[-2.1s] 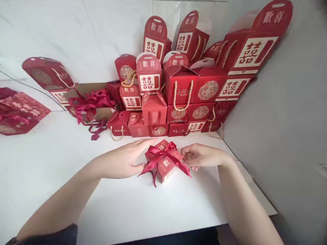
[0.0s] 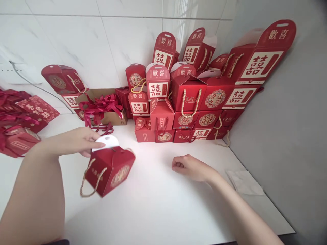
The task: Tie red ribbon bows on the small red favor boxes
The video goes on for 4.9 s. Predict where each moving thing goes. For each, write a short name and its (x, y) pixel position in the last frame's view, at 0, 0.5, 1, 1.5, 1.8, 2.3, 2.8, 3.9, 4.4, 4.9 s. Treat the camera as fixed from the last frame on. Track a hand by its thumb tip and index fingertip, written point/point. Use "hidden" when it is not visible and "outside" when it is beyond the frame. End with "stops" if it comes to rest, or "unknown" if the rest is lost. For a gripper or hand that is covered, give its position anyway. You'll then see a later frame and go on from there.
small red favor box with gold rope handles: (110, 168) (171, 168) (171, 168) (167, 163) (167, 160) (163, 160) (163, 160) (166, 160) stops
red satin ribbon: hidden hidden hidden hidden hidden (104, 106) (120, 113) (175, 138) (176, 136) (178, 154)
left hand: (107, 139)/(106, 140) (158, 155)/(162, 140) (162, 169)/(161, 172) (165, 169)/(166, 147) (163, 167)/(168, 154) (115, 109)/(114, 108) unknown
right hand: (176, 168)/(176, 173) (187, 149)/(178, 147) (182, 165)/(184, 172) (172, 162)/(167, 143) (172, 158)/(170, 138) (169, 160)/(163, 153) (169, 160)/(163, 152) (212, 99)/(199, 101) (234, 93)/(219, 93) (253, 223)/(241, 220)

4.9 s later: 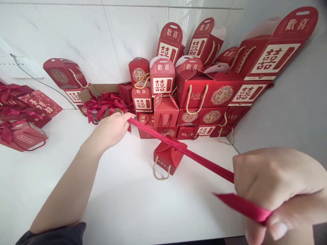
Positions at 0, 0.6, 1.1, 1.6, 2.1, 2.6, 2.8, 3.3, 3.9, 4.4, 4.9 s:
small red favor box with gold rope handles: (169, 156) (169, 156) (172, 154) (172, 152) (176, 151) (174, 146) (174, 146) (169, 140) (169, 146) (167, 146) (166, 148)
red satin ribbon: (184, 150) (179, 169) (198, 166) (196, 165) (185, 166) (181, 167) (182, 171) (178, 160) (179, 157) (176, 152) (178, 158)
left hand: (127, 123)/(135, 118) (152, 132)/(166, 119) (166, 147)/(171, 146) (170, 151)/(176, 147) (171, 148)/(176, 142) (172, 153)/(177, 143) (174, 154)/(179, 143) (167, 143)/(173, 139) (168, 154)/(165, 133) (153, 140)/(155, 137) (152, 139)/(155, 137)
right hand: (265, 220)/(250, 217) (156, 139)/(157, 140) (196, 141)/(203, 151) (197, 145)/(201, 156) (188, 145)/(190, 157) (187, 152)/(194, 163) (185, 154)/(193, 165) (184, 144)/(183, 146) (177, 126)/(184, 126) (164, 131)/(165, 133) (163, 136)/(161, 136)

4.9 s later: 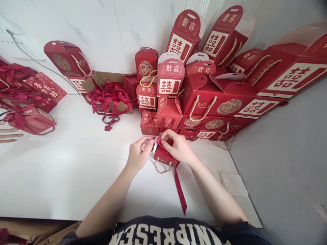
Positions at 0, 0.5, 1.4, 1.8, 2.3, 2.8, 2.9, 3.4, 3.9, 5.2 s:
red satin ribbon: (175, 163) (175, 163) (175, 165) (174, 163) (168, 144) (171, 146) (171, 146) (175, 148) (170, 144) (178, 138)
left hand: (154, 142)/(156, 139) (155, 140)/(158, 141) (156, 142)/(159, 138) (157, 146)/(161, 139) (126, 132)/(128, 127) (141, 137)/(144, 133) (155, 142)/(156, 136) (155, 145)/(149, 152) (137, 136)/(135, 145) (182, 130)/(182, 129)
right hand: (164, 141)/(162, 141) (165, 141)/(158, 144) (163, 141)/(166, 147) (163, 145)/(164, 143) (172, 138)/(171, 137) (186, 144)/(184, 148) (184, 146)/(184, 151) (185, 147)/(188, 152) (199, 139)/(198, 138) (189, 122)/(185, 125)

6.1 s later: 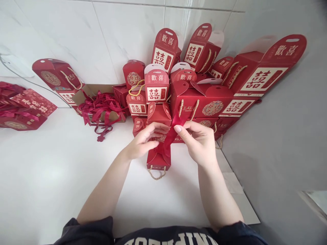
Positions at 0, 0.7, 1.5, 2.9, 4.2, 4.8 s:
small red favor box with gold rope handles: (159, 157) (156, 160) (159, 162) (165, 165) (167, 161) (164, 165)
red satin ribbon: (169, 140) (169, 132) (158, 145) (166, 147) (159, 162) (151, 173)
left hand: (162, 144)/(169, 133) (156, 156)/(161, 148) unknown
right hand: (175, 127)/(177, 136) (184, 111)/(187, 125) (156, 136)/(159, 144) (167, 151)/(168, 152) (158, 181)/(154, 173) (163, 158)/(163, 155)

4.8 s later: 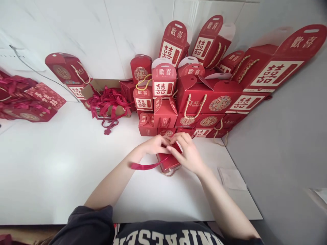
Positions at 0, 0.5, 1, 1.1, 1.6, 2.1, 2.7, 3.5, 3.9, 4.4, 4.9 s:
red satin ribbon: (156, 164) (168, 157) (167, 157) (167, 157) (174, 156) (174, 157) (173, 156) (174, 154) (179, 145) (175, 149) (177, 147)
left hand: (174, 154)/(173, 155) (174, 155)/(174, 155) (173, 154)/(174, 153) (173, 154)/(174, 153) (171, 152)/(173, 154) (169, 149)/(170, 151) (167, 149)/(169, 152) (168, 149)/(169, 152) (168, 150)/(170, 152) stops
right hand: (168, 150)/(168, 147) (180, 153)/(189, 156) (178, 168)/(184, 172) (177, 171)/(183, 176) (176, 147)/(172, 149) (174, 149)/(170, 150) (176, 149)/(170, 143) (179, 146)/(176, 147) (203, 136)/(197, 134) (180, 147)/(179, 148) (188, 144)/(185, 144)

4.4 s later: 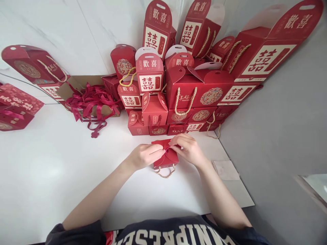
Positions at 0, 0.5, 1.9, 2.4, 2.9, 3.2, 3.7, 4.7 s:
small red favor box with gold rope handles: (165, 154) (165, 154) (164, 154) (164, 153) (160, 157) stops
red satin ribbon: (167, 148) (169, 147) (164, 151) (165, 150) (160, 156) (159, 156) (158, 156) (157, 158)
left hand: (162, 153)/(165, 154) (161, 153)/(163, 155) (156, 153)/(150, 153) (156, 150)/(147, 156) (154, 157)/(148, 162) (149, 158)/(144, 161) (141, 169)/(141, 166) (143, 169)/(138, 168)
right hand: (172, 146)/(171, 147) (180, 143)/(177, 142) (177, 138)/(179, 147) (178, 149)/(182, 156) (170, 155)/(174, 160) (172, 152)/(176, 156) (174, 149)/(178, 152) (171, 155)/(177, 161)

